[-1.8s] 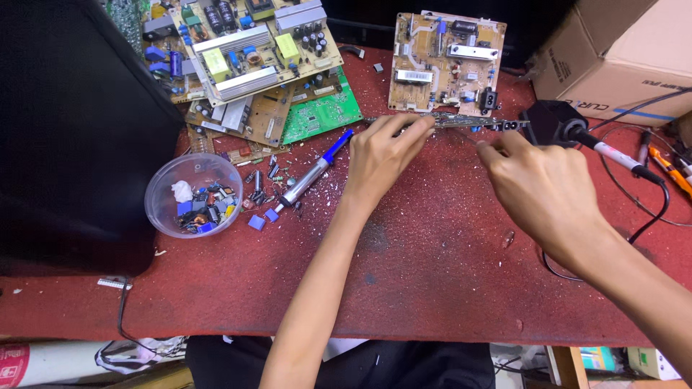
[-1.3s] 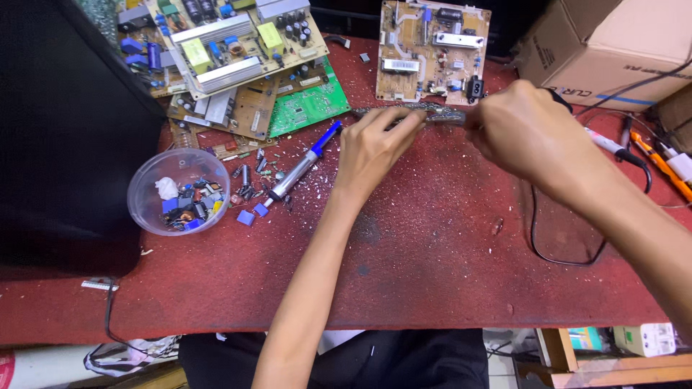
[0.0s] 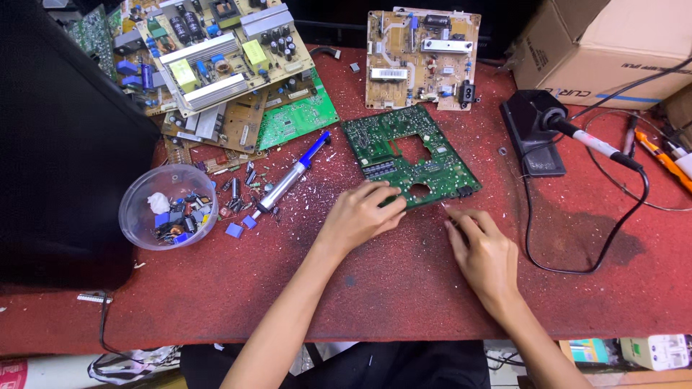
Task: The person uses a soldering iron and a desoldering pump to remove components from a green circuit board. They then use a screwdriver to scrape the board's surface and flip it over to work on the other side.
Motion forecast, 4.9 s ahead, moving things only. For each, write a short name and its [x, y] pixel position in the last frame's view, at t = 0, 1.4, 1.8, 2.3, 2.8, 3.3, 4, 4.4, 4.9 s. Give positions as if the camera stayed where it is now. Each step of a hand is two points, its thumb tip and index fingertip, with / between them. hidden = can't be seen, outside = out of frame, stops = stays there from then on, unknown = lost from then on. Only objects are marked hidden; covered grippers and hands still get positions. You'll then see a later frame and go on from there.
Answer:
green and brown circuit board with cutouts: [411, 164] [416, 158] [414, 145] [392, 126] [370, 118] [353, 112] [399, 193] [405, 201] [402, 198]
yellow and black screwdriver: [452, 219] [452, 212] [453, 187] [432, 158] [489, 170] [402, 192] [466, 205] [442, 211] [425, 210]
left hand: [401, 210]/[403, 203] [401, 202]/[402, 193] [385, 181]/[383, 172] [339, 154]/[338, 148] [280, 138]/[283, 135] [255, 141]/[258, 135] [345, 156]/[346, 155] [390, 208]/[370, 172] [382, 214]/[376, 182]
right hand: [448, 225]/[447, 216] [453, 223]/[451, 205] [461, 203]/[460, 185] [460, 197]/[472, 179] [511, 200]/[519, 184] [433, 202]/[423, 183] [468, 228]/[471, 206] [448, 229]/[444, 212] [433, 227]/[429, 208]

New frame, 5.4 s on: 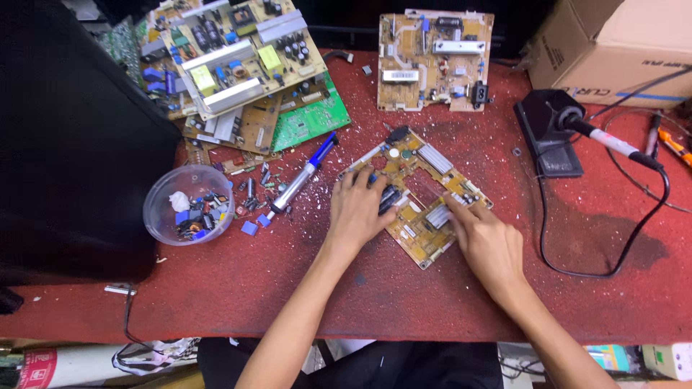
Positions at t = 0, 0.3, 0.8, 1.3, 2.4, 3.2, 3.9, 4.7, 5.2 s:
yellow and black screwdriver: [443, 199] [441, 198] [437, 203] [443, 180] [442, 184] [438, 203] [437, 205] [486, 184] [489, 166]
left hand: [394, 213]/[387, 183] [394, 212]/[386, 182] [393, 212]/[386, 182] [393, 212]/[385, 183] [394, 212]/[385, 181] [394, 212]/[385, 181] [395, 210]/[385, 181] [399, 212]/[383, 173] [383, 226]/[385, 173]
right hand: [452, 219]/[446, 200] [454, 218]/[443, 201] [445, 218]/[440, 200] [455, 194]/[445, 187] [456, 198]/[450, 187] [447, 216]/[440, 198] [444, 215]/[438, 199] [487, 196]/[493, 189] [470, 199]/[484, 185]

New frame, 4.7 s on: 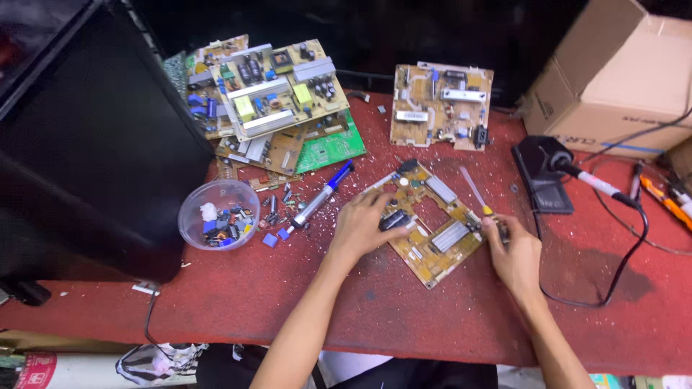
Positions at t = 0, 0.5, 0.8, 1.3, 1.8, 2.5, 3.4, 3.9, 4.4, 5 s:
green and brown circuit board with cutouts: [422, 223] [429, 225] [454, 183] [433, 215] [434, 198] [440, 211] [447, 183] [447, 176] stops
yellow and black screwdriver: [487, 211] [489, 195] [523, 192] [468, 279] [483, 239] [481, 264] [454, 241] [473, 232] stops
left hand: [409, 232]/[394, 197] [394, 244]/[397, 197] [390, 197]/[384, 174] [375, 195]/[368, 189] [374, 187]/[378, 181] [377, 198]/[374, 186] [385, 186]/[380, 168] [387, 183]/[381, 162] stops
right hand: [487, 223]/[492, 218] [472, 225]/[484, 213] [506, 204]/[527, 196] [478, 253]/[478, 254] [489, 222]/[494, 221] [492, 240]/[491, 239] [469, 252]/[469, 234] [412, 197]/[415, 192] [413, 195]/[435, 181] [414, 195]/[438, 180]

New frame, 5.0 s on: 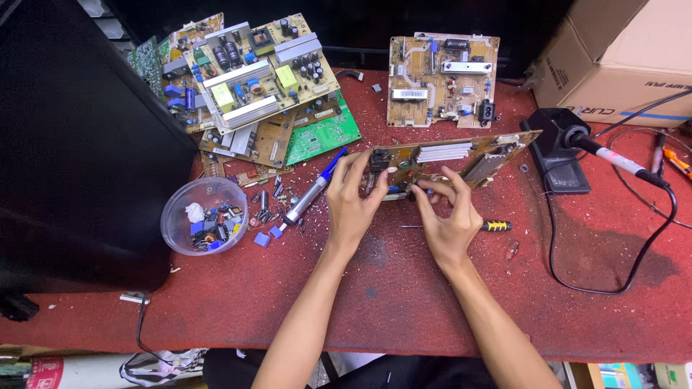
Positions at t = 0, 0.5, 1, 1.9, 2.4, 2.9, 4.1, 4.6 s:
green and brown circuit board with cutouts: [449, 161] [451, 161] [451, 159] [453, 161] [452, 160] [454, 160] [444, 200] [441, 204]
left hand: [382, 172]/[372, 150] [385, 173]/[375, 151] [387, 175]/[378, 153] [387, 176]/[380, 154] [387, 177]/[380, 155] [389, 177]/[383, 158] [395, 200]/[389, 193] [382, 206]/[388, 193]
right hand: [415, 185]/[441, 169] [417, 184]/[438, 164] [416, 180]/[432, 165] [419, 184]/[436, 167] [417, 182]/[429, 167] [417, 183]/[434, 171] [423, 209]/[418, 197] [422, 214]/[414, 197]

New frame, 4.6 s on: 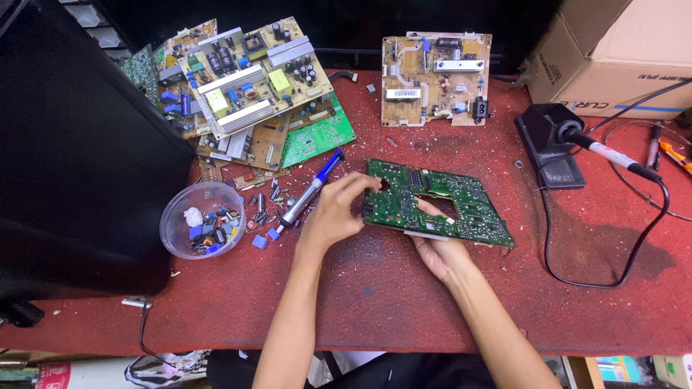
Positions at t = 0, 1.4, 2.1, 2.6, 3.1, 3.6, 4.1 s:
green and brown circuit board with cutouts: [435, 203] [432, 192] [430, 192] [424, 187] [429, 180] stops
yellow and black screwdriver: [481, 225] [481, 225] [481, 225] [481, 225] [448, 227] [493, 192] [373, 168]
left hand: [375, 207]/[379, 194] [357, 198]/[386, 185] [367, 204]/[393, 184] [351, 201]/[339, 193] [393, 201]/[395, 188] [407, 195]/[403, 185] [382, 180]/[381, 170]
right hand: [416, 213]/[408, 196] [431, 201]/[420, 182] [435, 279]/[421, 274] [445, 234]/[445, 220] [476, 244]/[478, 222] [505, 225]/[507, 208] [564, 192]/[575, 197]

